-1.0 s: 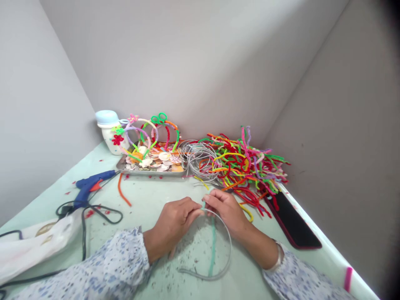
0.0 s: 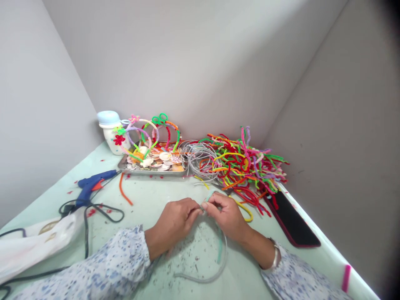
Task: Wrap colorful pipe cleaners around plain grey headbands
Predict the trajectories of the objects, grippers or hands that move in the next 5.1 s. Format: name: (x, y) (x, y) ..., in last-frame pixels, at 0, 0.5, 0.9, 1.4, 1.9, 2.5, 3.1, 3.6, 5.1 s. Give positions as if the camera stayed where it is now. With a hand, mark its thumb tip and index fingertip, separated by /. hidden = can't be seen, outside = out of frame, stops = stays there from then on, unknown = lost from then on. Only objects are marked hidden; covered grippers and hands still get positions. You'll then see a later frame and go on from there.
grey headband partly wrapped in pink: (212, 216) (212, 214) (210, 214) (209, 212) (208, 209) (208, 210) (209, 207) stops
mint green pipe cleaner: (219, 232) (221, 225) (221, 214) (218, 194) (217, 190) (222, 191) (224, 221) (227, 227) (229, 246)
left hand: (198, 211)/(199, 214) (198, 210)/(206, 209) (196, 209)/(202, 214) (195, 204)/(200, 208) (194, 200)/(195, 206) (196, 199)/(192, 206) (196, 201)/(194, 205) (196, 203)/(195, 205) (193, 206)/(195, 207)
right hand: (204, 203)/(209, 213) (205, 199)/(208, 208) (202, 204)/(206, 214) (199, 208)/(199, 213) (200, 210)/(194, 207) (201, 214)/(196, 207) (209, 208)/(200, 196) (206, 204)/(202, 205) (207, 206)/(202, 207)

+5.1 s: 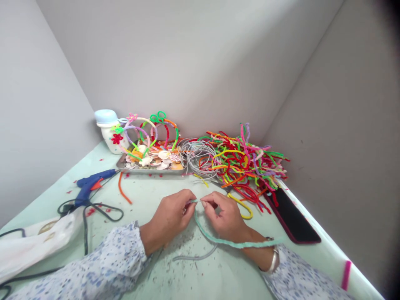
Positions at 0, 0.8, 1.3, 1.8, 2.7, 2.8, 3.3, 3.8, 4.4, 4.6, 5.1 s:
mint green pipe cleaner: (229, 243) (236, 261) (237, 261) (228, 259) (221, 253) (219, 249) (210, 235) (211, 234) stops
left hand: (193, 204)/(195, 205) (195, 207)/(198, 208) (196, 199)/(197, 206) (197, 199)/(196, 210) (200, 200)/(198, 211) (197, 197)/(195, 208) (192, 191)/(191, 201) (194, 197)/(194, 195) stops
right hand: (206, 204)/(202, 205) (200, 204)/(195, 203) (201, 200)/(201, 207) (202, 198)/(202, 204) (202, 198)/(202, 202) (205, 194)/(204, 195) (205, 197)/(203, 198) (205, 196)/(202, 197) (205, 196)/(200, 197) stops

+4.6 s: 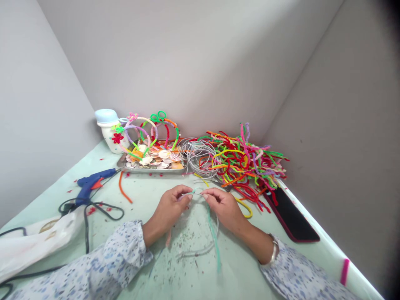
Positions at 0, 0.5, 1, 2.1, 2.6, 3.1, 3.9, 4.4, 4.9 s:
mint green pipe cleaner: (212, 230) (213, 231) (214, 231) (221, 175) (226, 182) (218, 179) (218, 179) (218, 180) (221, 182)
left hand: (194, 196)/(194, 193) (192, 197)/(194, 196) (192, 197)/(194, 195) (196, 198)/(195, 197) (194, 196)/(192, 194) (195, 200)/(194, 198) (195, 197)/(196, 200) (195, 194)/(189, 206) (196, 196)/(190, 206)
right hand: (206, 195)/(200, 196) (205, 196)/(199, 195) (205, 197)/(198, 196) (210, 198)/(201, 186) (211, 194)/(203, 190) (206, 197)/(202, 199) (207, 197)/(204, 199) stops

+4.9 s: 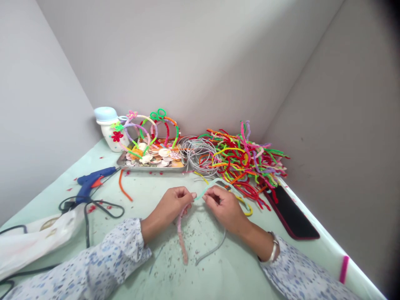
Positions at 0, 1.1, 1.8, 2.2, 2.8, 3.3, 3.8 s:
mint green pipe cleaner: (221, 180) (229, 191) (215, 183) (220, 185) (229, 206) (231, 211) (236, 229)
left hand: (196, 194)/(190, 203) (195, 200)/(191, 204) stops

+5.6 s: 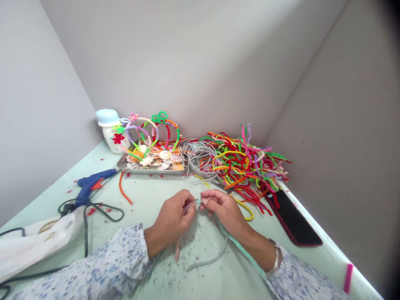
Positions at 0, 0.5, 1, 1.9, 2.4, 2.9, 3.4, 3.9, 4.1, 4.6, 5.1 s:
grey headband partly wrapped in pink: (209, 203) (210, 204) (210, 205) (209, 205) (207, 205) (208, 202) (207, 202) (206, 186) (209, 190) (214, 196) (216, 194)
mint green pipe cleaner: (233, 239) (222, 235) (222, 234) (222, 232) (221, 230) (221, 222) (212, 191) (203, 174) (206, 174) (209, 177) (211, 179)
left hand: (194, 205)/(194, 208) (194, 205)/(195, 208) (194, 204)/(195, 209) (194, 204)/(195, 208) (194, 204)/(196, 206) (195, 201)/(197, 201) (191, 193)/(191, 195) (188, 188)/(187, 189) (193, 192)/(192, 192) (195, 196)/(194, 198) (196, 200)/(197, 198)
right hand: (202, 199)/(201, 195) (204, 200)/(202, 196) (204, 202)/(201, 199) (204, 202)/(201, 199) (203, 202)/(202, 199) (207, 200)/(204, 192) (209, 189)/(201, 188) (207, 193)/(204, 193) (202, 197)/(200, 193) (205, 193)/(203, 198) (206, 192)/(205, 198)

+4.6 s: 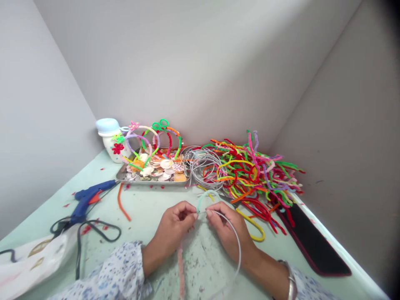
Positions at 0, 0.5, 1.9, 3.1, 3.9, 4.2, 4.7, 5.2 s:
grey headband partly wrapped in pink: (220, 214) (222, 212) (222, 217) (223, 209) (219, 205) (205, 195) (197, 184) (211, 195)
mint green pipe cleaner: (213, 192) (216, 194) (216, 205) (226, 207) (215, 195) (214, 196) (230, 200) (223, 206)
left hand: (198, 214)/(197, 216) (200, 219)/(200, 215) (201, 215)/(198, 226) (200, 217)/(198, 227) (197, 213)/(195, 221) (193, 205)/(191, 214) (190, 203)/(188, 213) (193, 206)/(190, 216)
right hand: (209, 212)/(207, 217) (210, 209)/(209, 216) (210, 215)/(208, 220) (218, 214)/(217, 190) (208, 219)/(208, 214) (205, 227)/(206, 226) (221, 199)/(212, 208) (202, 230)/(202, 235)

